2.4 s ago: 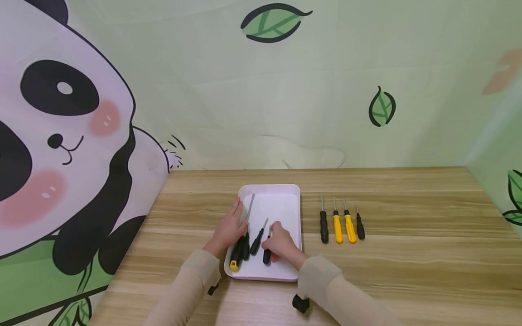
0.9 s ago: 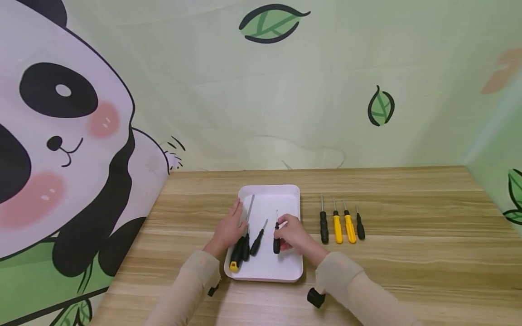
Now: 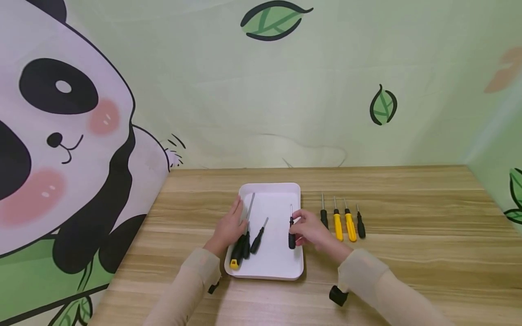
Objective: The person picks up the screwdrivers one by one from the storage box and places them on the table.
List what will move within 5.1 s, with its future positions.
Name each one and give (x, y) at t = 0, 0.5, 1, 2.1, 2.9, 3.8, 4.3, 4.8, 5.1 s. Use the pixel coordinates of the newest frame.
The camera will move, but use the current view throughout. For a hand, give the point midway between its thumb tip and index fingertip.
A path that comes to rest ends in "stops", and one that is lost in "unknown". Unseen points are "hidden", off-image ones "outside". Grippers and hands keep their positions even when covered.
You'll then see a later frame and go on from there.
small black screwdriver: (292, 235) (300, 231) (315, 223) (338, 217) (357, 216) (370, 222) stops
right hand: (285, 219) (293, 216) (307, 209) (329, 203) (345, 203) (355, 210) stops

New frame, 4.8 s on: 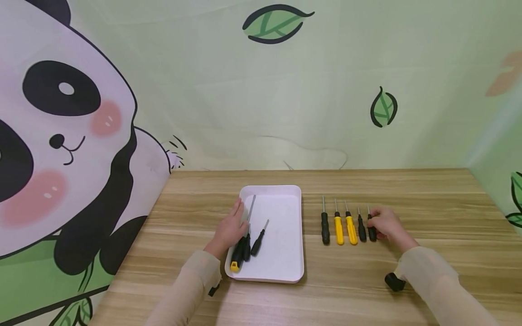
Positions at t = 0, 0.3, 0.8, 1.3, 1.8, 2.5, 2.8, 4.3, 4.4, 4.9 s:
right hand: (357, 216) (357, 216) (357, 216) (357, 218) (358, 215) (356, 209) (353, 207) (321, 205) (318, 206) (304, 210)

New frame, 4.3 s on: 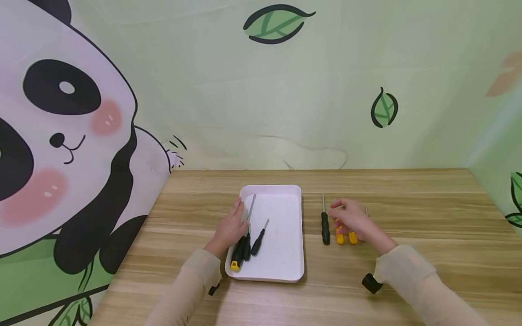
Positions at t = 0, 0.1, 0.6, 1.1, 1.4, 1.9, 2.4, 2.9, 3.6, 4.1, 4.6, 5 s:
right hand: (321, 205) (318, 206) (304, 209) (291, 215) (284, 218) (276, 221) (269, 223) (264, 224) stops

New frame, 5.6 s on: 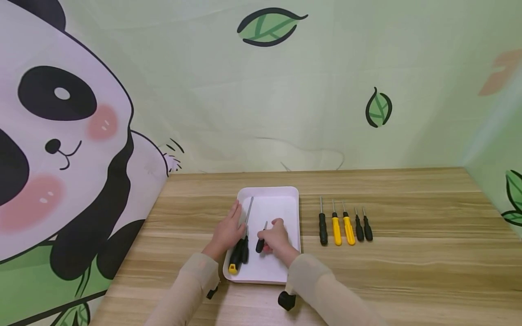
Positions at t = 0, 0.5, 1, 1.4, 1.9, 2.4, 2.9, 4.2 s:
small black screwdriver: (261, 242) (261, 240) (259, 236) (263, 231) (276, 227) (291, 224) (307, 220) (335, 216)
right hand: (263, 224) (260, 227) (257, 223) (261, 219) (273, 214) (286, 211) (301, 208) (326, 204)

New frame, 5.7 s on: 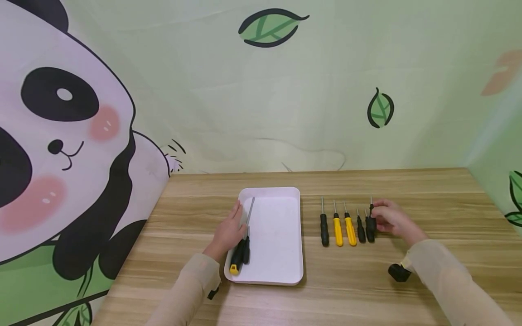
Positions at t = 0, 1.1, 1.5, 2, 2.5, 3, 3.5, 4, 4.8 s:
small black screwdriver: (373, 218) (378, 225) stops
right hand: (358, 207) (362, 213) (362, 214) (362, 214) (362, 214) (362, 214) (367, 211) (367, 201) (351, 196)

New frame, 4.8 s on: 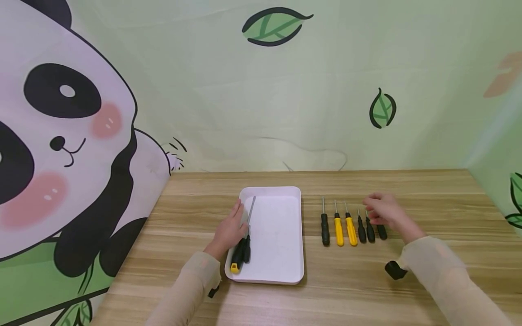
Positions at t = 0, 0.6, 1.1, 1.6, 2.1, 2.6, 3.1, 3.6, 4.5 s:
right hand: (353, 196) (338, 198) (325, 201) (311, 206) (300, 211) (286, 217) (277, 222) (269, 226) (257, 234)

